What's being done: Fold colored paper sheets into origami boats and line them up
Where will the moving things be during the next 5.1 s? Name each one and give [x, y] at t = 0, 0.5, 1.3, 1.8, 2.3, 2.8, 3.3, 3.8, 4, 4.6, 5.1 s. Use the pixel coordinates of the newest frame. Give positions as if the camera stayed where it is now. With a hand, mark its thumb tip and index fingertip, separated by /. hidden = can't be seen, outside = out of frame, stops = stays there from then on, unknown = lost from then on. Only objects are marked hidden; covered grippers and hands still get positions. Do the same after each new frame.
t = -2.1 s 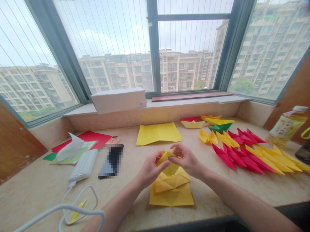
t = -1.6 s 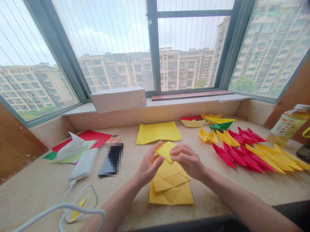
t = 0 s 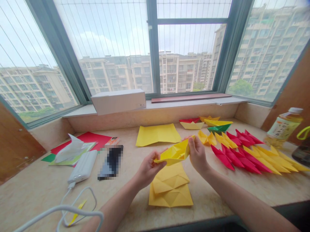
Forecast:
yellow origami boat: [174, 153] [175, 158] [171, 157] [170, 164] [169, 159] [169, 157] [169, 151] [168, 152] [166, 152] [165, 155] [166, 165]
left hand: [167, 162]/[158, 163] [169, 170]/[169, 151] [170, 162]/[169, 160] [175, 171]/[174, 180] [172, 166]/[172, 175] [173, 167]/[170, 180] [166, 161]/[168, 174] [160, 155]/[172, 168] [164, 158]/[170, 160] [170, 161]/[165, 150] [165, 157]/[165, 159]
right hand: [190, 138]/[186, 141] [189, 146]/[187, 147] [171, 153]/[174, 153] [176, 153]/[175, 164] [172, 161]/[174, 171] [171, 158]/[171, 169] [173, 156]/[174, 169] [174, 152]/[172, 166] [170, 153]/[172, 164] [167, 160]/[177, 168] [171, 160]/[176, 167]

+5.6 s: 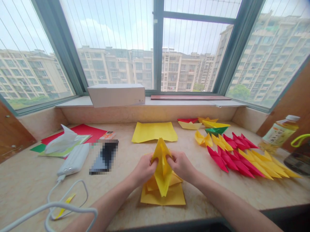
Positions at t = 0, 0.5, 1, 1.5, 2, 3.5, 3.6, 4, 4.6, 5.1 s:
yellow origami boat: [162, 166] [163, 163] [160, 156] [157, 155] [180, 132] [186, 126] [187, 126] [191, 129] stops
creased golden-yellow paper sheet: [155, 183] [155, 183] [155, 183] [155, 183] [155, 183] [155, 183] [155, 183] [155, 183] [162, 170] [162, 151]
left hand: [161, 159]/[160, 165] [161, 158]/[159, 147] [158, 155]/[159, 156] [157, 152]/[157, 153] [149, 146]/[150, 150] [150, 147]/[152, 151] [150, 147]/[152, 151] [150, 147]/[151, 152] [149, 148]/[151, 148] [152, 147]/[152, 144]
right hand: [167, 157]/[169, 163] [169, 155]/[169, 161] [167, 154]/[165, 142] [163, 167]/[159, 166] [177, 140]/[176, 143] [187, 129]/[190, 126] unknown

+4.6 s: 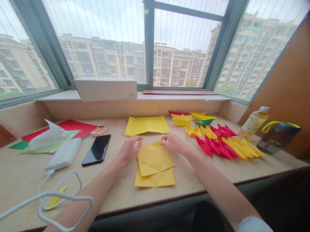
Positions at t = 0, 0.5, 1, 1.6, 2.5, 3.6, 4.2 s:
creased golden-yellow paper sheet: [154, 158] [155, 140] [150, 146] [153, 148] [153, 151] [154, 151] [155, 150]
left hand: [142, 141]/[144, 140] [144, 138]/[144, 136] [145, 139]/[148, 140] [145, 138]/[146, 136] [148, 143]/[149, 144] [141, 139]/[148, 138] [151, 145]/[151, 148]
right hand: [162, 144]/[162, 141] [165, 130]/[166, 131] [161, 137]/[157, 134] [165, 136]/[160, 134] [162, 141]/[158, 137] [171, 144]/[168, 146] [168, 135]/[166, 133]

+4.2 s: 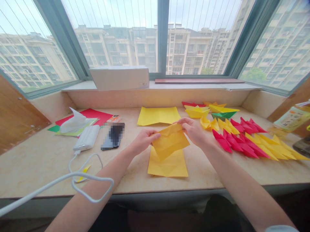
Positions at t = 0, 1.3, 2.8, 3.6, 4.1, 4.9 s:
creased golden-yellow paper sheet: [170, 141] [170, 149] [167, 139] [165, 134] [165, 153] [162, 137]
left hand: [163, 135]/[162, 138] [164, 141]/[164, 143] [162, 131]/[164, 135] [158, 129]/[159, 128] unknown
right hand: [181, 125]/[178, 124] [172, 133]/[174, 139] [174, 128]/[173, 131] [173, 125]/[173, 124] [168, 134]/[165, 131] [167, 132]/[165, 126]

